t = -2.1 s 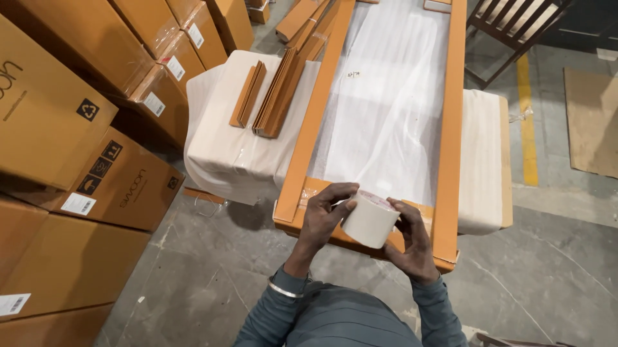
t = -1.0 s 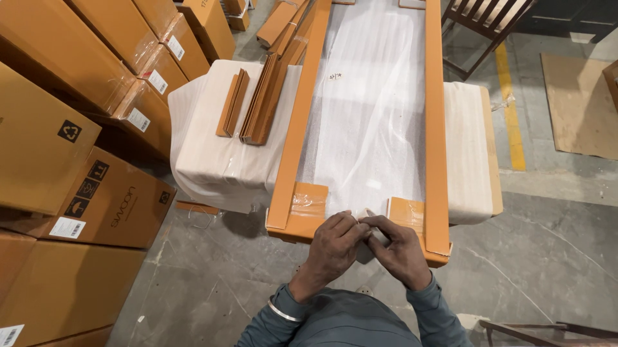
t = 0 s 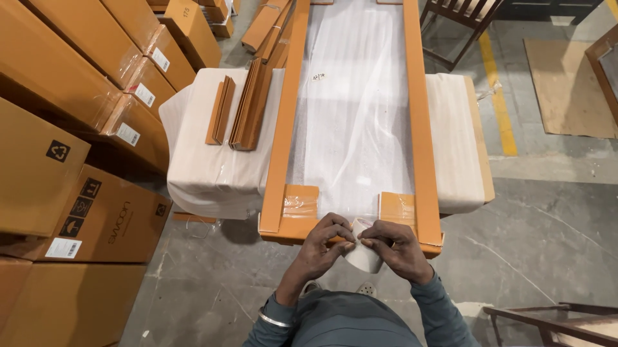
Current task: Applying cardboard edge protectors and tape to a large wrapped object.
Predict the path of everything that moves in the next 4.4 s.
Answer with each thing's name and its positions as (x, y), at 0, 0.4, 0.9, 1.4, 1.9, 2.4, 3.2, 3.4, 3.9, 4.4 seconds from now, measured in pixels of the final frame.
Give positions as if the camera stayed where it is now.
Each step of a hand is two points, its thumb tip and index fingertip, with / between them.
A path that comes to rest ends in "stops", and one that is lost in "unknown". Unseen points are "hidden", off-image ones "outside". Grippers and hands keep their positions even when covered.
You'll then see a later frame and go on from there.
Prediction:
roll of clear packing tape: (364, 251) (367, 250) (366, 246) (364, 245) (338, 246) (334, 252) (288, 237) (291, 229) (369, 238) (442, 233)
left hand: (353, 244)/(353, 242) (352, 239)/(347, 238) (351, 238)/(347, 226) (339, 237)/(339, 235) (330, 232)/(329, 222) (241, 217)/(249, 220) (251, 243)/(266, 223) (263, 239)/(274, 233) (258, 215)/(262, 214) (244, 205)/(243, 223)
right hand: (365, 242)/(363, 240) (364, 237)/(362, 233) (363, 231)/(360, 231) (361, 230)/(359, 227) (342, 229)/(346, 195) (335, 265)/(320, 229) (276, 232)/(274, 219) (285, 226)/(280, 203) (362, 246)/(357, 227) (426, 227)/(425, 220)

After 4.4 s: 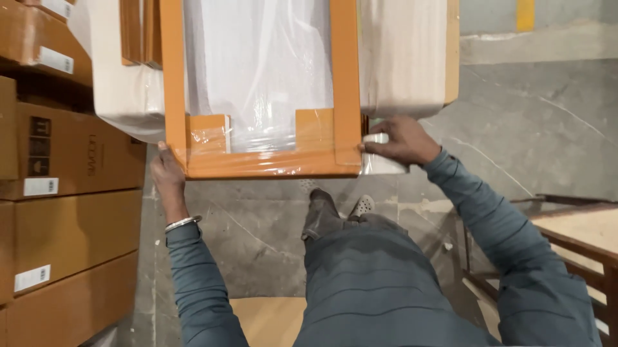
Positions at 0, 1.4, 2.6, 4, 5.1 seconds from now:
roll of clear packing tape: (383, 155) (381, 166) hidden (376, 180) (374, 184)
left hand: (162, 141)/(175, 158) (369, 176)/(375, 143) (377, 156)/(371, 154) (374, 158)/(370, 159) (374, 158)/(372, 153)
right hand: (362, 150)/(370, 139) (375, 162)/(373, 151) (365, 155)/(365, 142) (368, 164)/(371, 161) (369, 170)/(375, 154)

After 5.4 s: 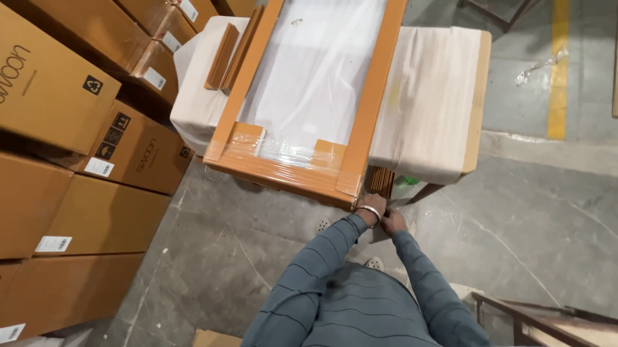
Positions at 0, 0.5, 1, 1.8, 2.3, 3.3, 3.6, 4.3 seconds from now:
roll of clear packing tape: (382, 231) (398, 227) (429, 291) (422, 281) (425, 266) (204, 187) (213, 177) (215, 171)
left hand: (381, 205)/(378, 206) (380, 202)/(376, 205) (359, 225)/(362, 205) (360, 203)/(341, 170) (234, 132)/(229, 149) (211, 171)/(221, 167) (206, 134)/(215, 129) (252, 125)/(247, 112)
right hand: (379, 216)/(383, 212) (382, 234)/(381, 227) (437, 274)/(433, 276) (422, 266)/(419, 266) (427, 252)/(426, 251) (187, 199)/(187, 154) (202, 206)/(190, 182) (201, 194)/(196, 178)

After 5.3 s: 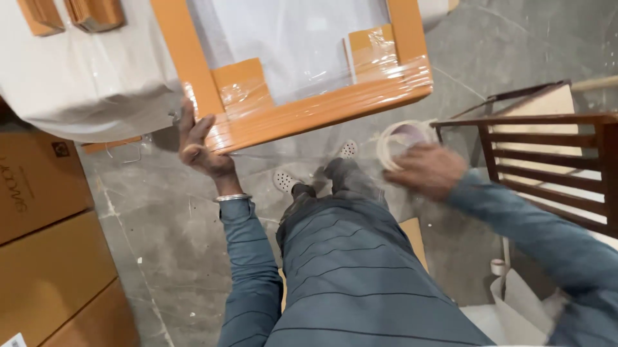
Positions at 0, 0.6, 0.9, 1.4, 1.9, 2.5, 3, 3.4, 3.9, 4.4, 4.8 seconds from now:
roll of clear packing tape: (407, 146) (474, 42) (466, 37) (450, 19) (417, 9) (422, 5) outside outside (517, 50) (505, 77) (492, 79)
left hand: (193, 147)/(214, 117) (209, 172)/(215, 124) (328, 139)/(279, 139) (438, 68)/(413, 47) (448, 53)/(439, 44) (434, 33)/(417, 11) (419, 23)/(411, 23) (425, 11)/(419, 17) (464, 11)/(441, 13) outside (445, 46)/(406, 21)
right hand: (402, 182)/(388, 173) (458, 76)/(442, 74) (457, 74)/(442, 75) (460, 46)/(441, 50) (442, 46)/(409, 34) (422, 33)/outside (428, 14)/(422, 9) (437, 18)/(433, 15) (513, 44)/(507, 41) (506, 71)/(499, 71) (493, 70)/(485, 70)

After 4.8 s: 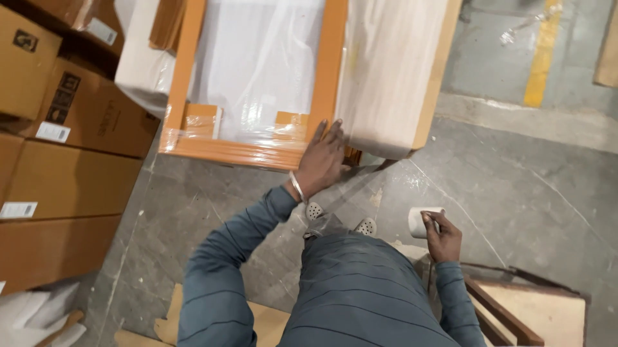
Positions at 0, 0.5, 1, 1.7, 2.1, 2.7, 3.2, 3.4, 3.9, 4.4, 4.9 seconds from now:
roll of clear packing tape: (425, 222) (380, 187) (383, 178) (371, 185) (364, 188) (372, 184) (327, 190) (289, 205) (288, 210) (295, 217) (295, 252)
left hand: (358, 166)/(340, 133) (258, 150)/(231, 127) (288, 169)/(285, 142) (293, 172)/(263, 140) (262, 161)/(240, 146) (219, 161)/(194, 139) (292, 193)/(290, 187) (293, 209)/(304, 199) (306, 216)/(298, 184) (308, 225)/(303, 195) (301, 222)/(314, 196)
right hand: (427, 215)/(425, 212) (378, 189)/(377, 183) (381, 179)/(383, 175) (371, 184)/(371, 180) (363, 185)/(364, 181) (373, 182)/(373, 178) (330, 201)/(331, 194) (292, 219)/(291, 214) (301, 206)/(294, 195) (314, 208)/(326, 166) (312, 250)/(313, 204)

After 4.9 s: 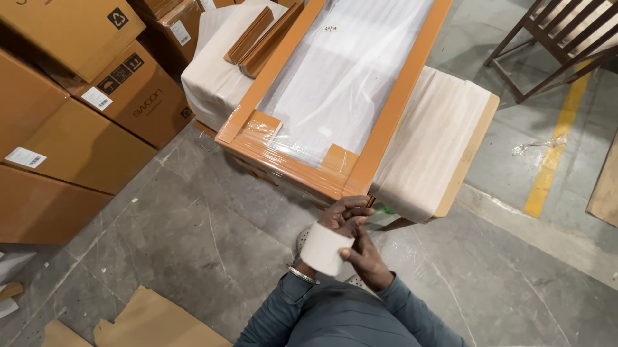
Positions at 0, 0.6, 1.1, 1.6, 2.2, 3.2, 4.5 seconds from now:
roll of clear packing tape: (326, 250) (244, 214) (212, 188) (205, 164) (226, 171) (244, 187) (219, 191)
large foam-wrapped furniture piece with cardboard edges: (340, 82) (340, 82) (309, 33) (309, 18) (310, 21) (317, 33) (311, 44)
left hand: (347, 219)/(363, 201) (256, 149)/(250, 141) (232, 132)/(232, 127) (219, 124)/(238, 119) (200, 187)/(222, 177) (186, 194)/(206, 187) (195, 132)/(214, 131)
right hand: (343, 252)/(346, 216) (357, 196)/(371, 177) (346, 184)/(364, 167) (345, 180)/(359, 167) (343, 177)/(356, 168) (345, 179)/(362, 167) (355, 188)/(367, 186)

